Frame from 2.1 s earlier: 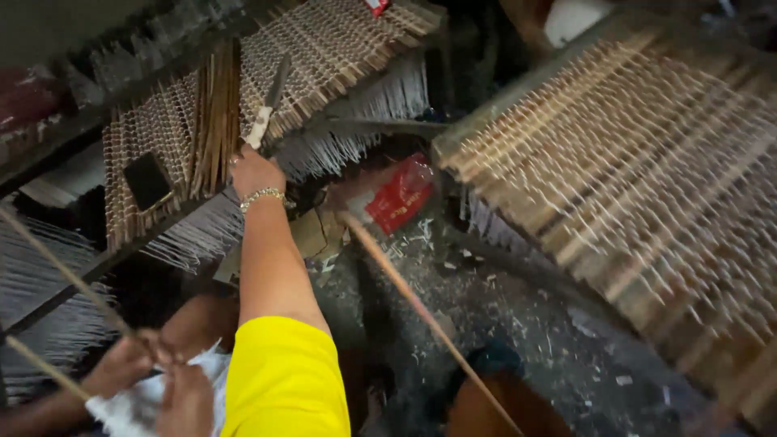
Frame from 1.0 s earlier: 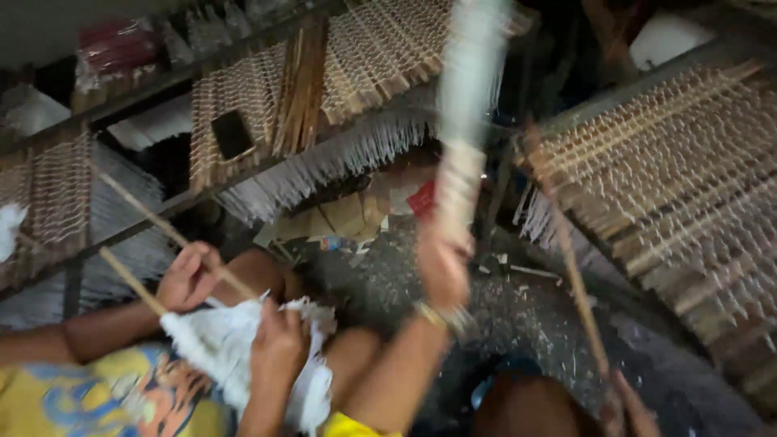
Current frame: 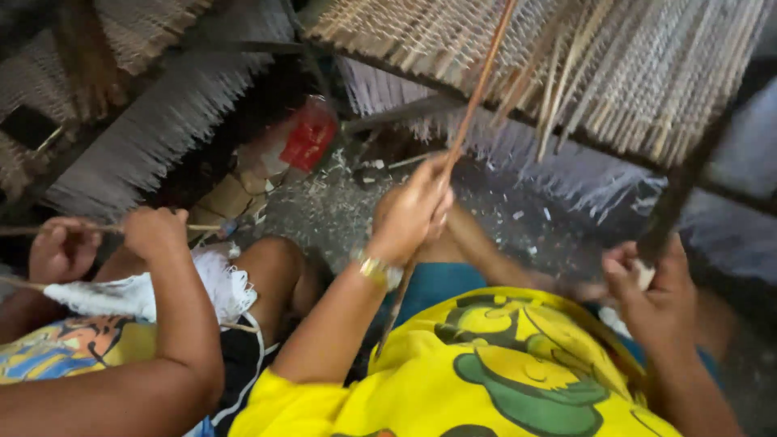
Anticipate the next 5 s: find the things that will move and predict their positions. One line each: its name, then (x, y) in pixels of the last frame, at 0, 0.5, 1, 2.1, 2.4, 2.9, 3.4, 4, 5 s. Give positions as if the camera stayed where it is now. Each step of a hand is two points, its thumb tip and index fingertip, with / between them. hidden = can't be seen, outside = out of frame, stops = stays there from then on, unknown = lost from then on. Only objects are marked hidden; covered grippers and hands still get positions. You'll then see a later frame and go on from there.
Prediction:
knife with white handle: (670, 212) (542, 278) (667, 236) (655, 247) (725, 223) (680, 265) (584, 313) hidden (631, 286)
thin brown wooden stick: (447, 170) (469, 223) (498, 235) (496, 221) (525, 234) (516, 224) (515, 227) (535, 244) (535, 211)
left hand: (445, 177)/(462, 162) (450, 257)/(460, 267) (451, 284)/(468, 300) (455, 280)/(476, 273) (461, 287)/(480, 282) (467, 284)/(490, 285) (471, 284)/(474, 294) (489, 271)/(512, 274) (485, 275)/(501, 254)
right hand: (607, 265)/(634, 242) (567, 306)/(558, 271) (671, 263)/(665, 260) (674, 286)/(680, 252) (715, 273)/(722, 240) (699, 307)/(705, 274) (615, 334)/(614, 300) (615, 322)/(606, 302) (660, 327)/(672, 283)

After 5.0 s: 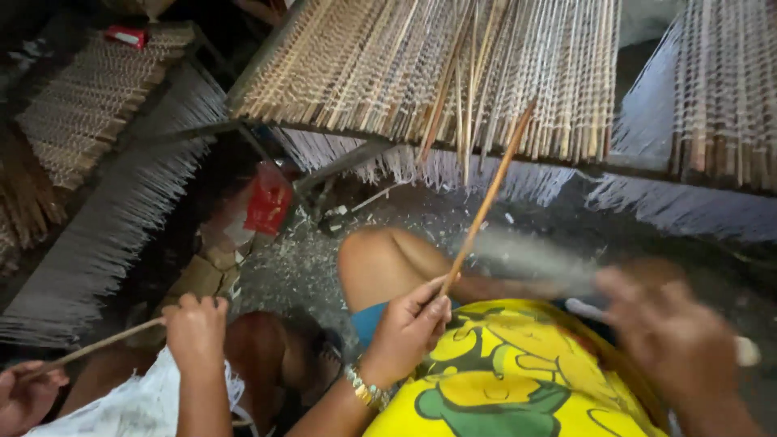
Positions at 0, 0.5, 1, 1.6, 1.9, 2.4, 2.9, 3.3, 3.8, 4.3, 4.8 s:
knife with white handle: (583, 277) (577, 293) (660, 231) (592, 291) (655, 228) (678, 219) (648, 219) (651, 225) (675, 213) (710, 185) (682, 216)
thin brown wooden stick: (474, 231) (485, 225) (485, 230) (477, 214) (487, 226) (493, 231) (480, 218) (476, 226) (476, 228) (411, 249) (463, 259)
left hand: (444, 303)/(456, 278) (448, 304)/(457, 308) (452, 306)/(456, 279) (447, 301)/(457, 277) (447, 306)/(451, 279) (445, 312)/(461, 295) (438, 299)/(450, 276) (437, 303)/(456, 284) (433, 303)/(444, 272) (405, 263)/(414, 243) (457, 268)/(452, 261)
right hand: (619, 309)/(616, 265) (589, 305)/(602, 283) (652, 290)/(656, 236) (618, 316)/(614, 281) (660, 265)/(666, 226) (675, 267)/(685, 227) (654, 260)/(664, 226) (630, 258)/(655, 217) (667, 248)/(677, 214) (701, 231)/(700, 216) (627, 212)/(618, 189)

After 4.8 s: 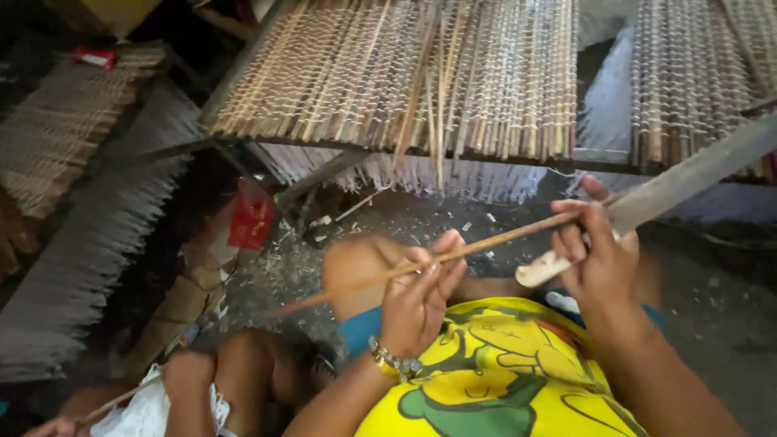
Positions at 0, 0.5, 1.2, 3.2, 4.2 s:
knife with white handle: (643, 204) (720, 166) (596, 193) hidden (579, 227)
thin brown wooden stick: (443, 259) (506, 260) (455, 247) (443, 233) (447, 217)
left hand: (438, 268)/(433, 262) (454, 311)/(467, 304) (414, 329)/(431, 324) (403, 318)/(410, 304) (406, 309)/(419, 292)
right hand: (594, 204)/(584, 182) (662, 178)/(645, 176) (598, 219)/(601, 188) (679, 228)/(695, 196) (603, 255)/(611, 224)

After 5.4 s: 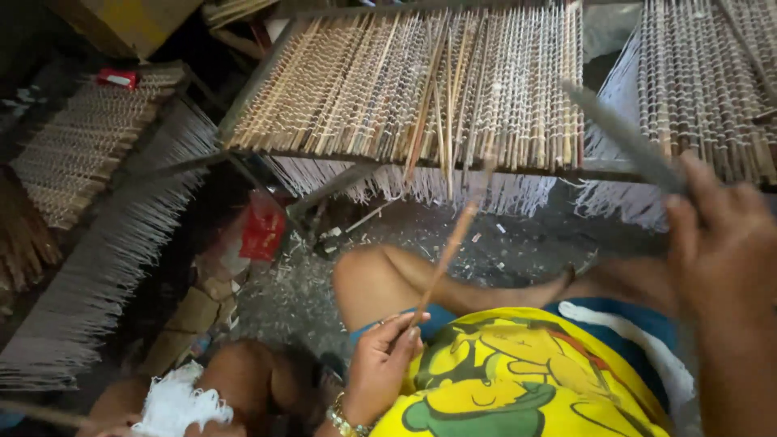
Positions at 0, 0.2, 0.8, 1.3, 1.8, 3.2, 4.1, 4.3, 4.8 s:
knife with white handle: (668, 176) (557, 271) (607, 180) (658, 164) (623, 197) (527, 291) (641, 247) (570, 259) (444, 157)
thin brown wooden stick: (454, 243) (456, 242) (439, 247) (455, 251) (431, 243) (438, 224) (368, 208) (408, 203) (395, 216)
left hand: (415, 328)/(430, 316) (415, 324)/(429, 312) (407, 327)/(430, 324) (408, 324)/(434, 334) (403, 322)/(435, 326) (416, 317)/(425, 318) (376, 250)/(384, 214) (438, 313)/(443, 286) (400, 314)/(404, 301)
right hand: (652, 209)/(669, 165) (570, 277)/(576, 226) (613, 209)/(623, 170) (646, 195)/(663, 187) (622, 228)/(631, 185) (534, 294)/(534, 243) (651, 269)/(642, 234) (588, 283)/(581, 238) (617, 90)/(606, 99)

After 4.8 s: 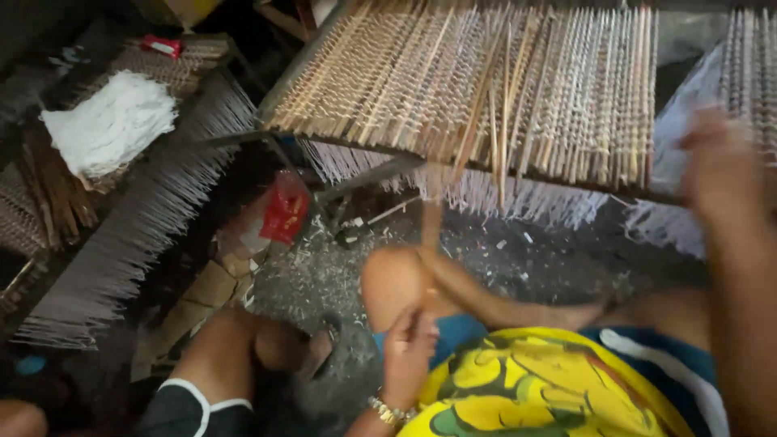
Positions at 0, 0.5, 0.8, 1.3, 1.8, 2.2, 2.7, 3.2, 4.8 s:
knife with white handle: (488, 162) (410, 89) (415, 91) stops
thin brown wooden stick: (432, 218) (275, 177) (292, 169) (484, 219) outside (745, 324) (703, 332) (720, 357) (629, 361)
bundle of white strings: (674, 367) (674, 367) (674, 367) (674, 367) (674, 367) (645, 319) (595, 250) (601, 278) (561, 325)
left hand: (428, 321)/(432, 308) (353, 322)/(337, 302) (347, 314)/(336, 297) (545, 280)/(559, 272) (601, 339)/(608, 330) (618, 293)/(615, 292) (583, 246)/(583, 239) (580, 269)/(584, 264) unknown
right hand: (702, 111)/(682, 119) (404, 111)/(405, 106) (418, 84)/(412, 63) unknown

